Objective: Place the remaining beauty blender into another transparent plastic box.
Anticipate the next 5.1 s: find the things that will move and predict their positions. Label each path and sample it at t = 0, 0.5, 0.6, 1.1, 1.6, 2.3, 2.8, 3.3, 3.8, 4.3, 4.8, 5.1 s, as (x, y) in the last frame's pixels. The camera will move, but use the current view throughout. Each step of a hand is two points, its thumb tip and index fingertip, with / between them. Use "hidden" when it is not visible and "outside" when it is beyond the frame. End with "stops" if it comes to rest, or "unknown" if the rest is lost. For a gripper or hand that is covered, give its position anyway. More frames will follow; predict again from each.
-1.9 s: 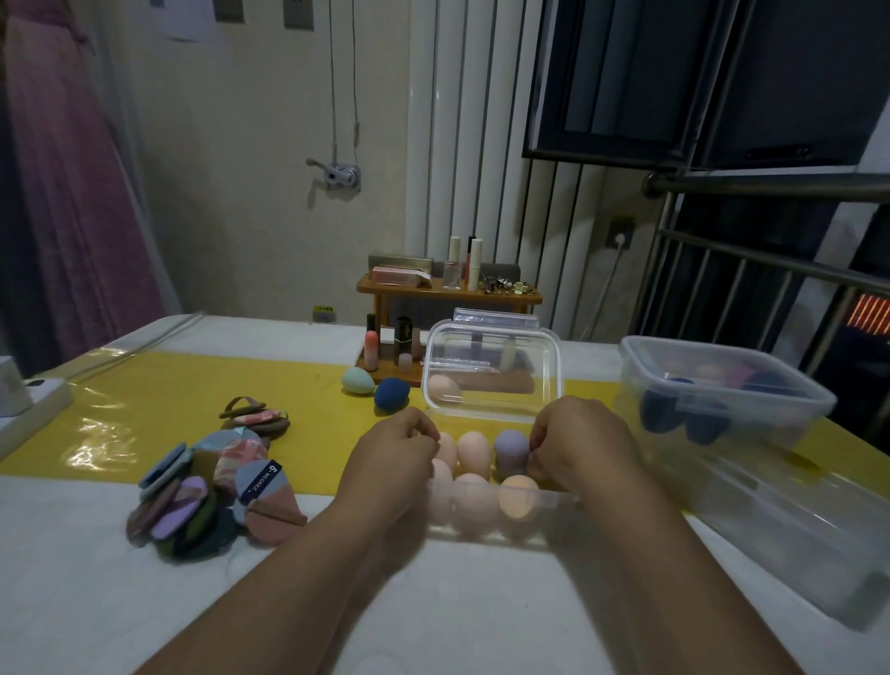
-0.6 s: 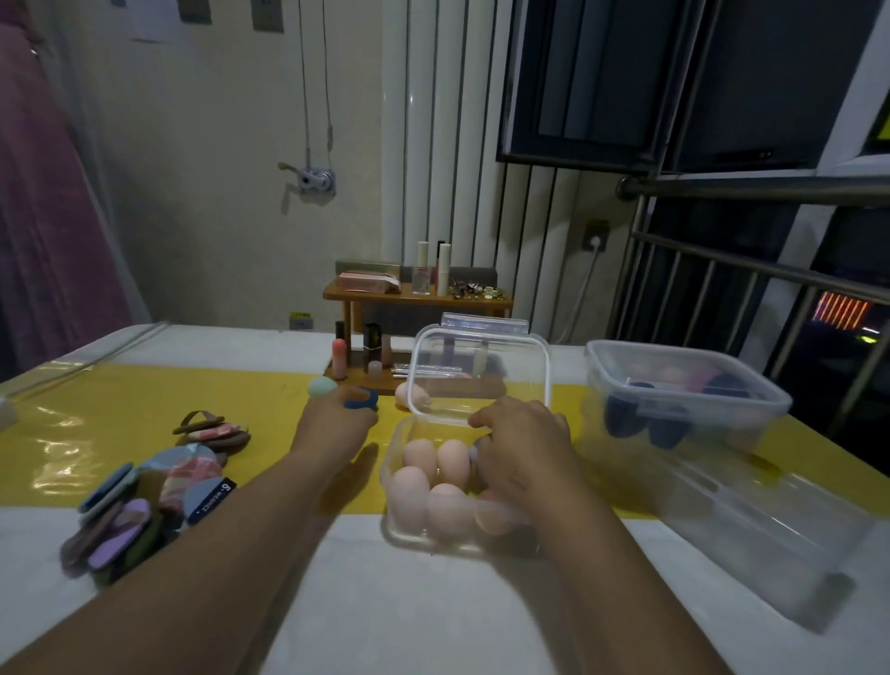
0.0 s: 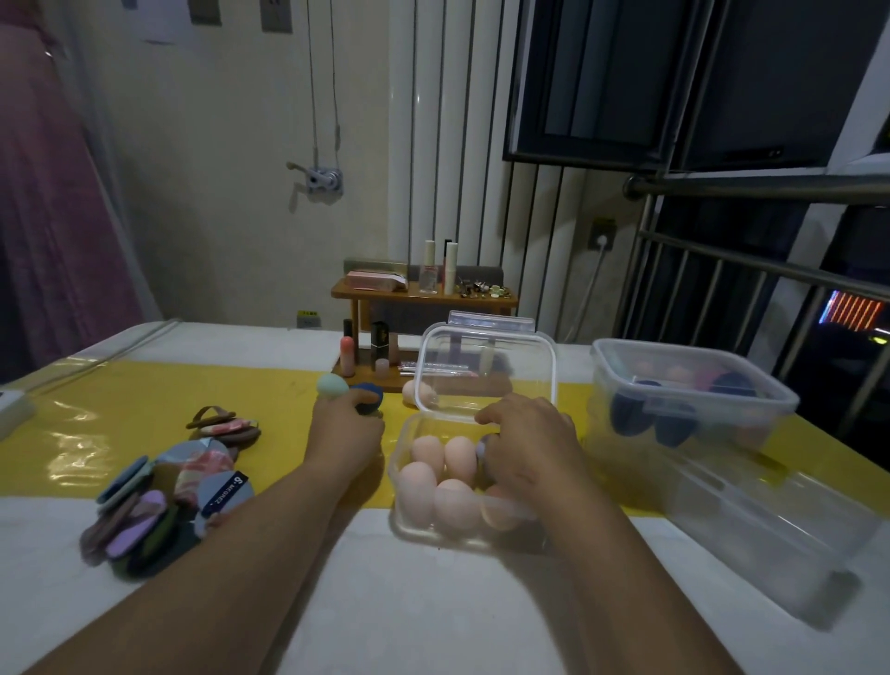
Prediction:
clear hinged box of pastel sponges: (470, 487) (471, 499) (471, 499) (492, 500) (494, 502) (496, 500) (496, 503) (494, 501) (493, 500) (490, 501) (473, 485) (472, 484)
dark blue beauty blender: (366, 397) (449, 414) (451, 420) (505, 418) (525, 436) (532, 485) (528, 490) (530, 521) (531, 503) (523, 523) stops
left hand: (372, 422)/(378, 394) (439, 411)/(432, 402) (444, 417)/(429, 407) (468, 492)/(488, 502) (481, 491)/(501, 483) (476, 517)/(521, 485) (488, 509)/(508, 474) (480, 512)/(502, 491) (476, 521)/(506, 493) (471, 506)/(493, 491) (372, 407)/(363, 362) (369, 416)/(349, 364)
right hand: (495, 433)/(472, 407) (463, 431)/(451, 383) (453, 437)/(441, 386) (504, 417)/(504, 399) (529, 434)/(513, 420) (536, 486)/(519, 472) (530, 475)/(526, 468) (524, 476)/(536, 474) (510, 452)/(515, 458) (496, 446)/(484, 446) (486, 436)/(469, 400) (465, 415)/(469, 404)

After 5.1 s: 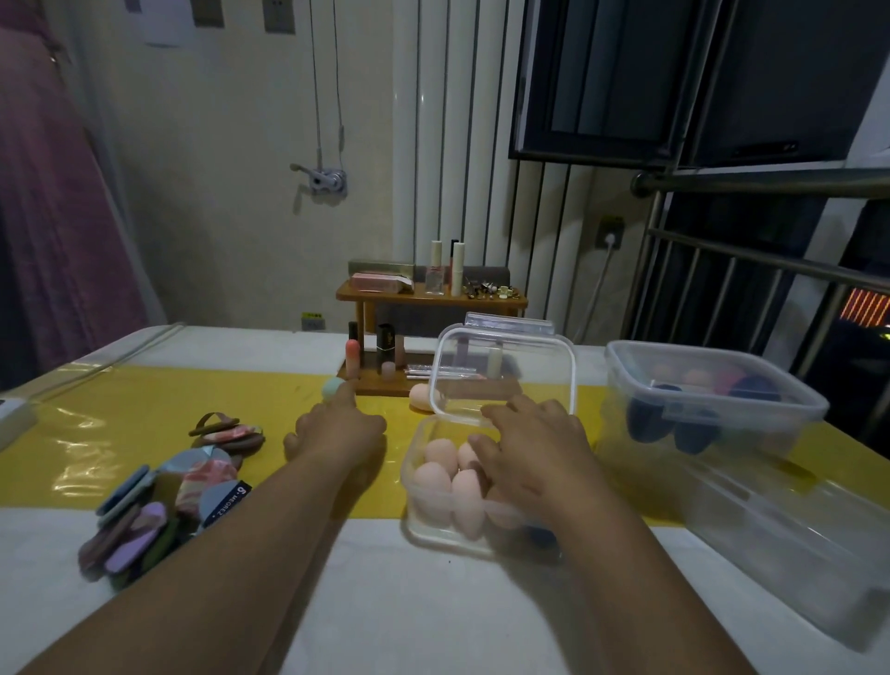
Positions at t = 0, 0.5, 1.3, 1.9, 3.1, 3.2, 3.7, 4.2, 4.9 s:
clear hinged box of pastel sponges: (484, 495) (488, 496) (490, 513) (490, 515) (492, 508) (494, 501) (509, 504) (507, 497) (514, 511)
mint green beauty blender: (334, 388) (343, 385) (462, 417) (437, 489) (444, 519) stops
pale pink beauty blender: (426, 398) (426, 398) (426, 398) (426, 398) (426, 398) (426, 398) (426, 398) (427, 398) (452, 416)
left hand: (376, 421)/(355, 368) (375, 416)/(359, 400) (449, 453)/(465, 433) (417, 462)/(439, 484) (419, 464)/(440, 487) (419, 461)/(440, 486) (416, 441)/(433, 423) (406, 412)/(424, 368) (461, 423)/(456, 408)
right hand: (476, 422)/(479, 409) (493, 427)/(477, 409) (461, 406)/(459, 373) (451, 474)/(426, 471) (493, 458)/(453, 469) (513, 438)/(477, 450) (504, 464)/(483, 446) (498, 461)/(476, 443) (500, 471)/(468, 467)

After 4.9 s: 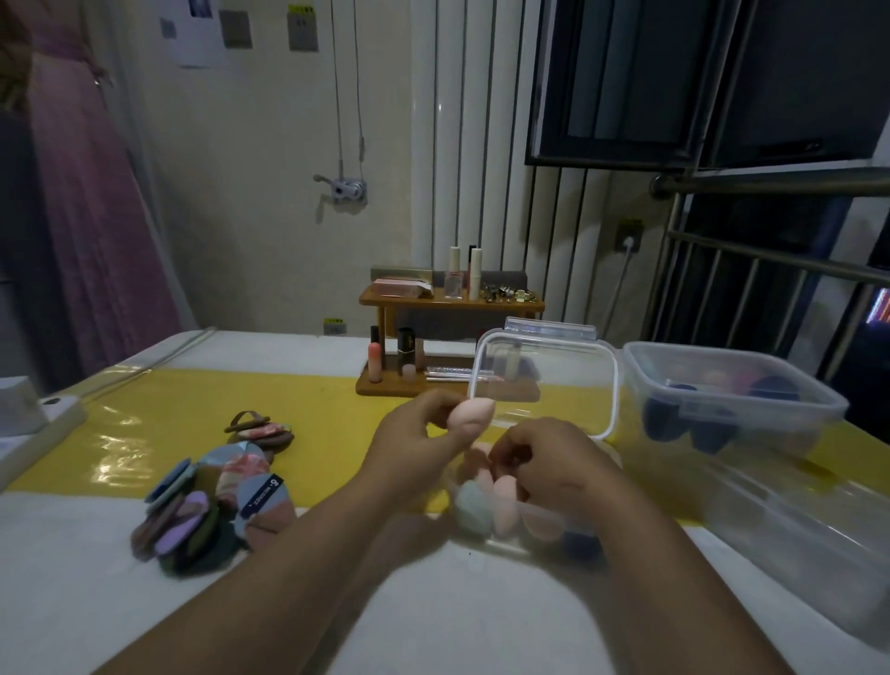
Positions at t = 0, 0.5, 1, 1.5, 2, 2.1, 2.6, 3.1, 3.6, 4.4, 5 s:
clear hinged box of pastel sponges: (531, 507) (516, 503) (516, 507) (515, 505) (512, 513) (514, 515) (515, 516) (515, 515) (513, 511) (455, 476) (446, 475)
pale pink beauty blender: (471, 415) (474, 446) (507, 435) (522, 437) (503, 494) (504, 496) (500, 511) (502, 526) (503, 531) (432, 501) (432, 501)
left hand: (480, 421)/(475, 408) (488, 453)/(476, 434) (482, 485)/(498, 493) (480, 481)/(507, 498) (485, 485)/(506, 491) (484, 484)/(505, 490) (479, 481)/(502, 488) (482, 481)/(501, 488) (449, 456)/(460, 418) (391, 421)/(378, 364) (351, 364)/(388, 373)
right hand: (518, 469)/(486, 464) (491, 446)/(478, 417) (520, 429)/(519, 422) (520, 425)/(523, 415) (491, 501)/(501, 481) (485, 501)/(505, 485) (490, 503)/(502, 497) (492, 495)/(492, 506) (494, 498)/(485, 503) (508, 423)/(522, 364) (538, 358)/(495, 372)

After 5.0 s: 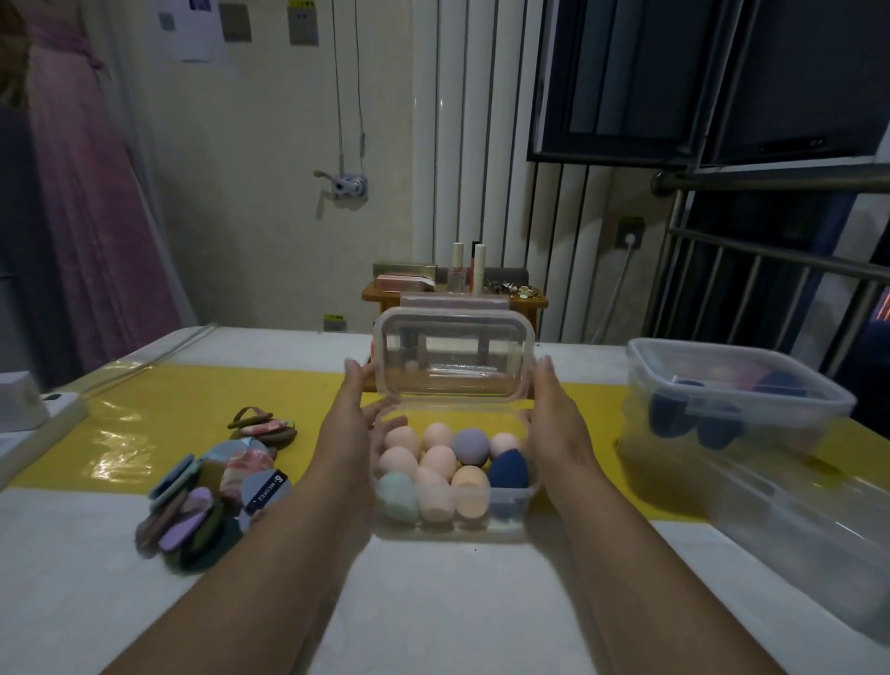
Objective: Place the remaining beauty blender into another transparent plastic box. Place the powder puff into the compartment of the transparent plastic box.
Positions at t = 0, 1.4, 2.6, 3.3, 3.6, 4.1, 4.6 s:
clear hinged box of pastel sponges: (452, 470) (451, 454) (405, 418) (375, 405) (385, 402) (372, 398) (372, 398)
clear lidded box of blue and pink sponges: (734, 402) (734, 402) (734, 402) (734, 402) (734, 402) (734, 402) (717, 397)
left hand: (356, 360)/(393, 369) (430, 430)/(416, 408) (341, 399)/(345, 390) (321, 386)/(303, 366) (376, 368)/(368, 334) (603, 373)/(595, 330) (667, 366)/(662, 383)
right hand: (544, 353)/(500, 368) (473, 445)/(486, 409) (460, 448)/(456, 399) (425, 441)/(425, 373) (479, 408)/(480, 351) (698, 332)/(691, 293) (817, 380)/(823, 404)

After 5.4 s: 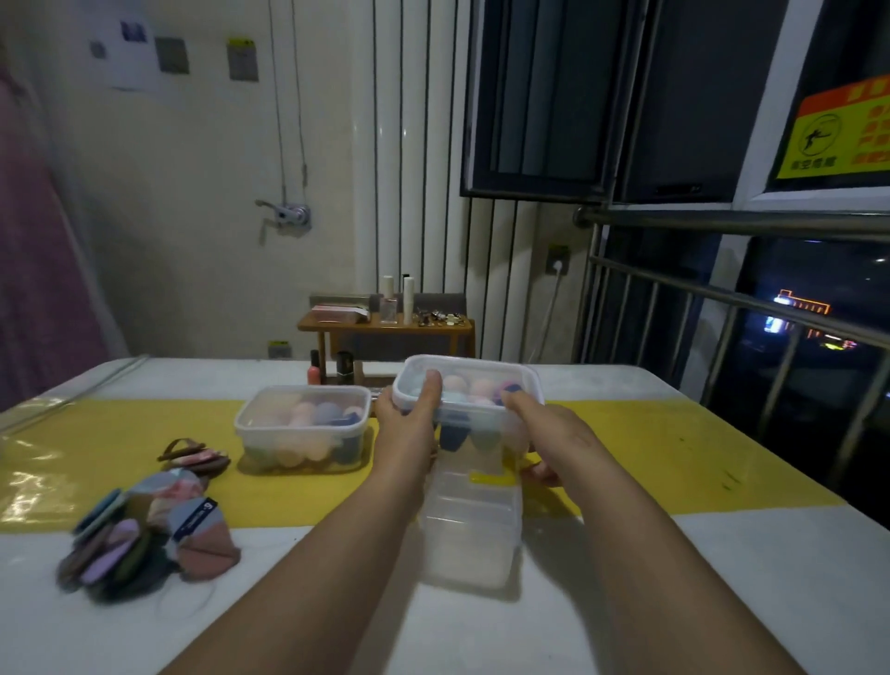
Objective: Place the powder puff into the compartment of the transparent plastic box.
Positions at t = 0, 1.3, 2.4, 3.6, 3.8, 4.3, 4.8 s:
clear lidded box of blue and pink sponges: (467, 405) (434, 398) (379, 417) stops
clear compartment box with yellow handle: (473, 512) (371, 518) (359, 532) (375, 558) (389, 544) (381, 509) (377, 504)
left hand: (432, 372)/(402, 378) (329, 488)/(370, 462) (319, 485)/(353, 466) (334, 436)/(318, 443) (316, 436)/(291, 441) (304, 435)/(303, 434) (303, 436)/(309, 430)
right hand: (507, 388)/(516, 427) (482, 389)/(480, 414) (436, 438)/(440, 437) (366, 506)/(365, 460) (374, 482)/(372, 449) (413, 447)/(437, 456) (405, 516)/(398, 452)

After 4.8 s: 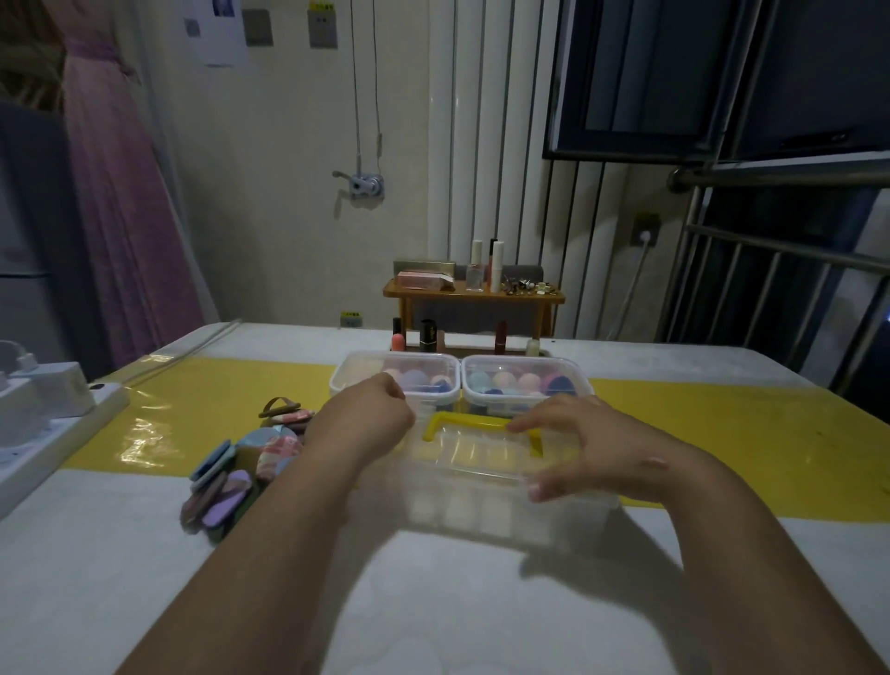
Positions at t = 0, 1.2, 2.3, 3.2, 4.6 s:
clear compartment box with yellow handle: (480, 476) (468, 425) (469, 438) (473, 466) (455, 473)
left hand: (400, 401)/(405, 396) (439, 411)/(416, 370) (339, 349)/(377, 365) (361, 407)/(378, 395) (347, 397)/(371, 376)
right hand: (517, 492)/(502, 423) (519, 426)/(508, 373) (519, 437)/(513, 388) (526, 383)/(556, 369) (443, 420)/(437, 403)

